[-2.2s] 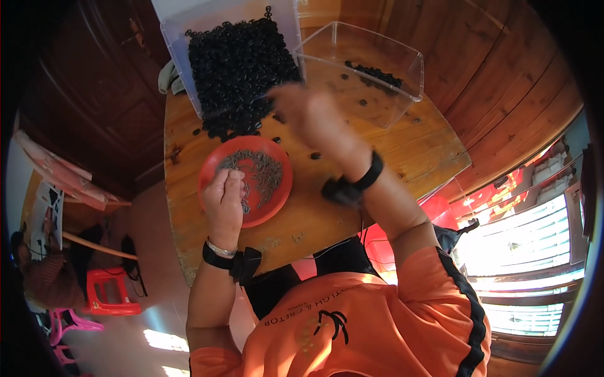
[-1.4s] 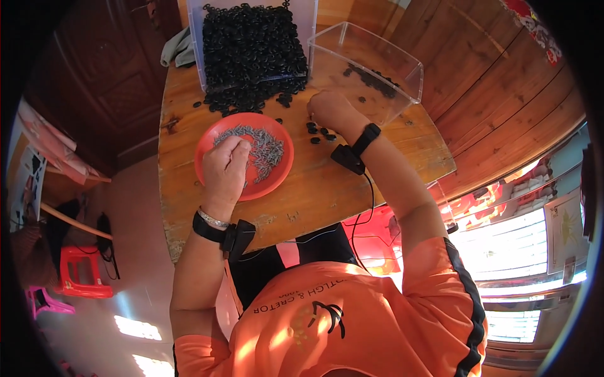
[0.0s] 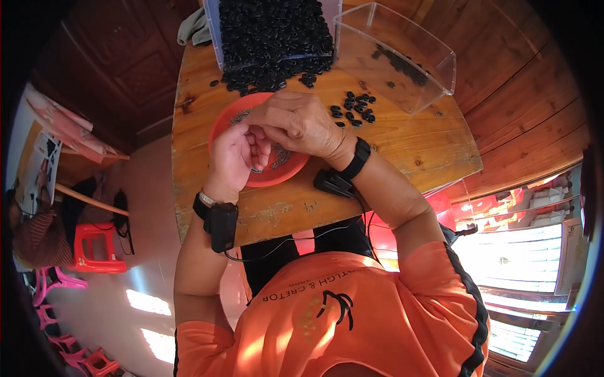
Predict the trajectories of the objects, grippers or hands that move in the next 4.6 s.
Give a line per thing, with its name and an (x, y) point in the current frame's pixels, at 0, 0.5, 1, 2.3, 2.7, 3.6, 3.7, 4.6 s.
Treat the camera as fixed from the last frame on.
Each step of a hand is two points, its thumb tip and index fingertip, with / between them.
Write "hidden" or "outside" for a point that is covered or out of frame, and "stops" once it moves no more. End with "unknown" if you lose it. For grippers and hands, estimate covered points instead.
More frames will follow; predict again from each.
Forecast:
left hand: (243, 120)/(259, 134) (240, 123)/(252, 124) (240, 119)/(248, 121) (233, 119)/(243, 120) (238, 120)/(245, 124) (247, 124)/(253, 128) stops
right hand: (265, 124)/(254, 118) (266, 133)/(252, 128) (257, 129)/(256, 122) (256, 138)/(254, 137) (260, 123)/(256, 122) (265, 123)/(264, 122) (266, 122)/(265, 121) (262, 126)/(262, 121)

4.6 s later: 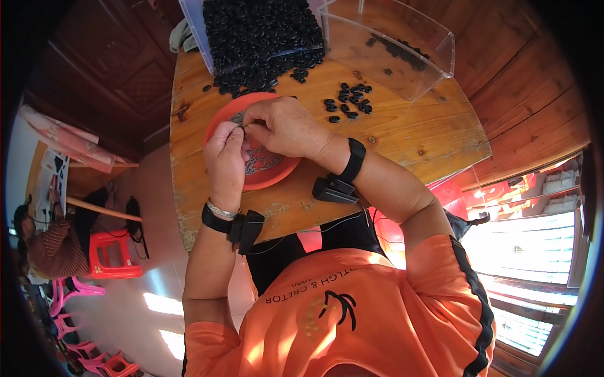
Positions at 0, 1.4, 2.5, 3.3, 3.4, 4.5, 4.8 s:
black oval cord-lock shell: hidden hidden (261, 125) (243, 124) (241, 125) (245, 129) (246, 126)
small black plastic insert: (240, 127) (250, 127) (251, 132) hidden hidden hidden hidden
left hand: (238, 127)/(245, 129) (246, 130)/(252, 134) (250, 134)/(254, 141) (236, 129)/(243, 133) (233, 129)/(241, 132) (244, 138)/(235, 128) (247, 136)/(244, 132)
right hand: (253, 128)/(252, 123) (324, 96)/(327, 95) (265, 123)/(256, 119) (249, 132)/(242, 117) (248, 137)/(239, 119) (255, 139)/(233, 125) (257, 137)/(234, 122)

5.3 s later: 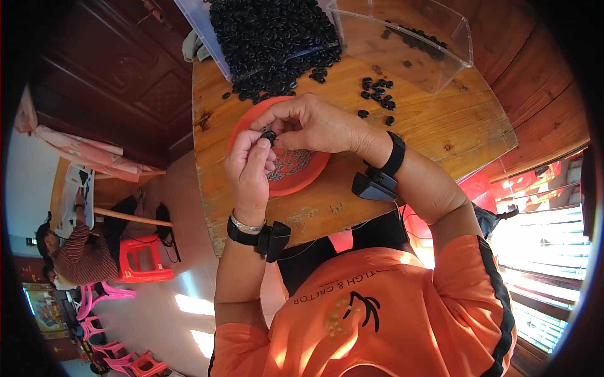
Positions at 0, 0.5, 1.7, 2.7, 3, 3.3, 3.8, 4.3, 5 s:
black oval cord-lock shell: (268, 138) (259, 135) (259, 135) (260, 135) (260, 135) (261, 132) (262, 127) (259, 132) (255, 140)
left hand: (262, 139)/(267, 142) (250, 135)/(257, 140) (249, 138)/(255, 141) (254, 138)/(259, 139) (254, 140)/(259, 140) (257, 137)/(261, 138) (268, 141)/(256, 125) (259, 142)/(252, 128) (253, 147)/(247, 137)
right hand: (279, 148)/(256, 132) (277, 150)/(256, 133) (272, 147)/(256, 132) (274, 144)/(258, 129) (271, 142)/(256, 131) (272, 138)/(258, 128) (273, 132)/(257, 122) (269, 138)/(256, 125) (264, 143)/(252, 135)

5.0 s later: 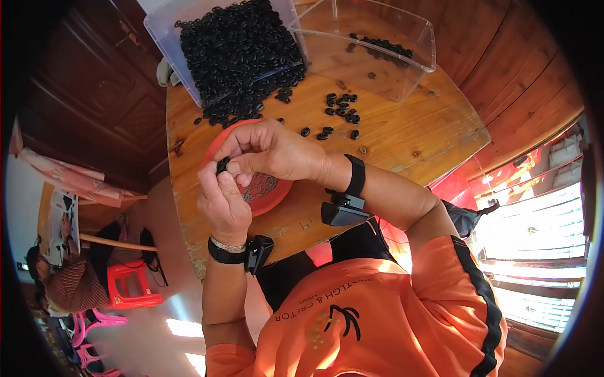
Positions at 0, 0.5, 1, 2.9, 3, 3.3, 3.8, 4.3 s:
handful of black oval plastic shells: hidden hidden hidden hidden hidden (242, 97) (267, 106) (289, 130)
left hand: (221, 173)/(217, 162) (232, 163)/(230, 154) (234, 162)/(235, 163) (199, 159)/(199, 154) (203, 161)/(203, 156) (205, 159)/(205, 157) (195, 156)/(198, 156) (200, 156)/(203, 157)
right hand: (231, 168)/(219, 161) (287, 66)/(282, 53) (311, 120)/(311, 113) (289, 117)/(283, 109) (287, 113)/(280, 104) (236, 96)/(222, 77) (274, 99)/(265, 93) (293, 119)/(284, 112)

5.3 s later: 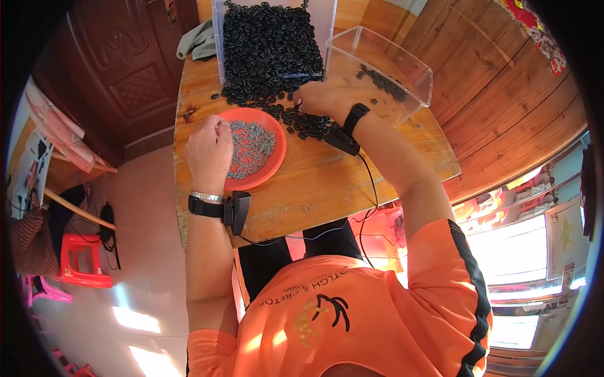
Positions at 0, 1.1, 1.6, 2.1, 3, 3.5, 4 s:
small black plastic insert: hidden (264, 105) (242, 130) (237, 126) (217, 124) (217, 124) hidden
left hand: (223, 120)/(221, 124) (229, 123)/(231, 127) (234, 126)/(243, 134) (234, 128)/(237, 133) (215, 128)/(221, 131) (216, 127)/(220, 132) (210, 118)/(215, 131)
right hand: (301, 109)/(298, 104) (267, 110)/(266, 107) (249, 130)/(245, 126) (242, 130)/(243, 132) (249, 154)/(249, 151) (246, 154)/(242, 151) (247, 167)/(223, 156)

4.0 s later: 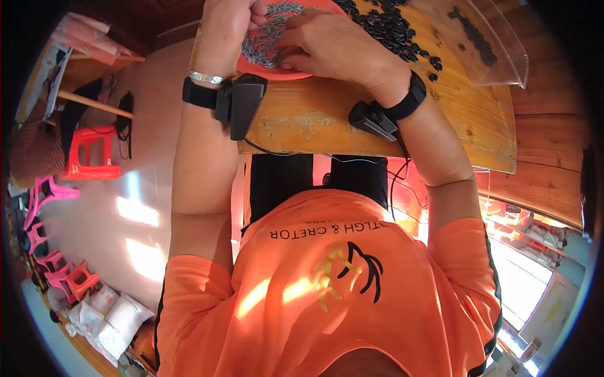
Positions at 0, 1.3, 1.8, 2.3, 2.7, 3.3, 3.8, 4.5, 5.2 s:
small black plastic insert: hidden outside outside outside outside (276, 6) (284, 3) stops
small metal spring: hidden hidden hidden hidden (289, 10) (295, 2) outside (284, 1) outside
left hand: outside/(255, 2) outside/(260, 5) outside/(264, 6) outside/(266, 7) (264, 2)/(267, 8) (273, 8)/(274, 15) (282, 6)/(287, 15) (284, 10)/(287, 17) (288, 10)/(288, 14)
right hand: (289, 57)/(260, 38) (301, 26)/(302, 17) (299, 21)/(302, 16) (293, 27)/(295, 22) (296, 11)/(291, 12) (303, 0)/(301, 6) outside/(292, 4) (292, 5)/(292, 8) outside/(305, 2)

